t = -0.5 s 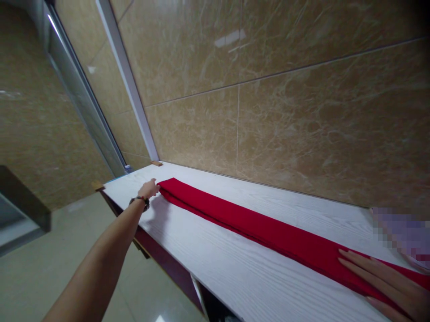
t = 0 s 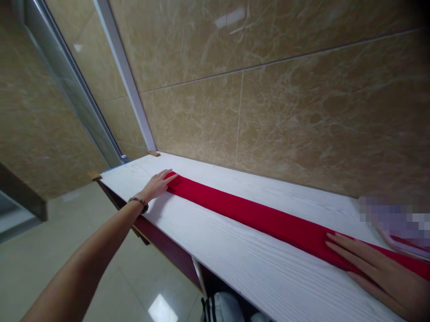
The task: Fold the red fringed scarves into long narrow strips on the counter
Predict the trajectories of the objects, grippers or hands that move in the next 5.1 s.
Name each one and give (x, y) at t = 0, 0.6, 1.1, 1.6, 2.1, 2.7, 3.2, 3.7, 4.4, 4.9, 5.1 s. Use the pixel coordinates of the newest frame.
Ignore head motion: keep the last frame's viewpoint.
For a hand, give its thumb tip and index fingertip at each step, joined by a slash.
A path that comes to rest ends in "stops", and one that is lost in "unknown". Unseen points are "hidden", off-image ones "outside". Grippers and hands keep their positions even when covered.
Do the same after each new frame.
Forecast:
red fringed scarf: (310, 238) (315, 237) (319, 236) (319, 234) (313, 233) (325, 239) (319, 235) (318, 235) (328, 238) (311, 228) (310, 228)
left hand: (165, 186)/(175, 175) (191, 195)/(204, 193) (208, 202)/(223, 199) (206, 201)/(222, 196) (215, 209)/(231, 203) (279, 236)/(281, 220) (284, 234)/(290, 225) (267, 224)/(280, 224) (305, 254)/(308, 234) (363, 266)/(371, 260) (368, 270)/(385, 263)

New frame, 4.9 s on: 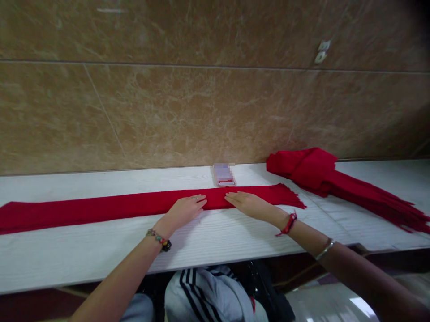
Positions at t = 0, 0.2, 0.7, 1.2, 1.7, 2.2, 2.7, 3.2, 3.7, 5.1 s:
red fringed scarf: (178, 200) (177, 201) (179, 200) (180, 199) (178, 199) (184, 202) (173, 203) (169, 205) (169, 207) (173, 206)
left hand: (202, 208)/(207, 203) (204, 209)/(212, 201) (220, 204)/(225, 194) (229, 204)/(229, 194) (226, 208)/(225, 195) (148, 214)/(150, 202) (39, 234)/(45, 223) outside/(16, 226) outside/(13, 229) outside
right hand: (236, 205)/(224, 200) (244, 206)/(232, 200) (243, 205)/(237, 191) (250, 195)/(247, 185) (266, 189)/(260, 184) (159, 210)/(158, 202) (136, 218)/(132, 209) (77, 228)/(76, 224) (71, 226)/(67, 228) (66, 231)/(63, 229)

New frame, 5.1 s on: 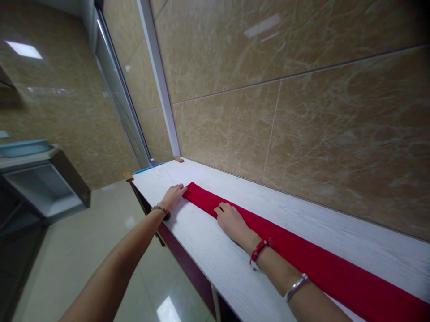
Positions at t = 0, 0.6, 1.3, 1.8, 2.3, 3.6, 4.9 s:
red fringed scarf: (333, 269) (342, 276) (324, 266) (321, 260) (320, 261) (402, 313) (381, 284)
left hand: (180, 192)/(185, 192) (201, 200)/(204, 192) (195, 195)/(197, 188) (190, 185)/(189, 183) unknown
right hand: (218, 217)/(215, 212) (212, 222)/(211, 208) (214, 221)/(219, 204) (214, 222)/(219, 204) (214, 223)/(219, 204) (271, 240)/(272, 220) unknown

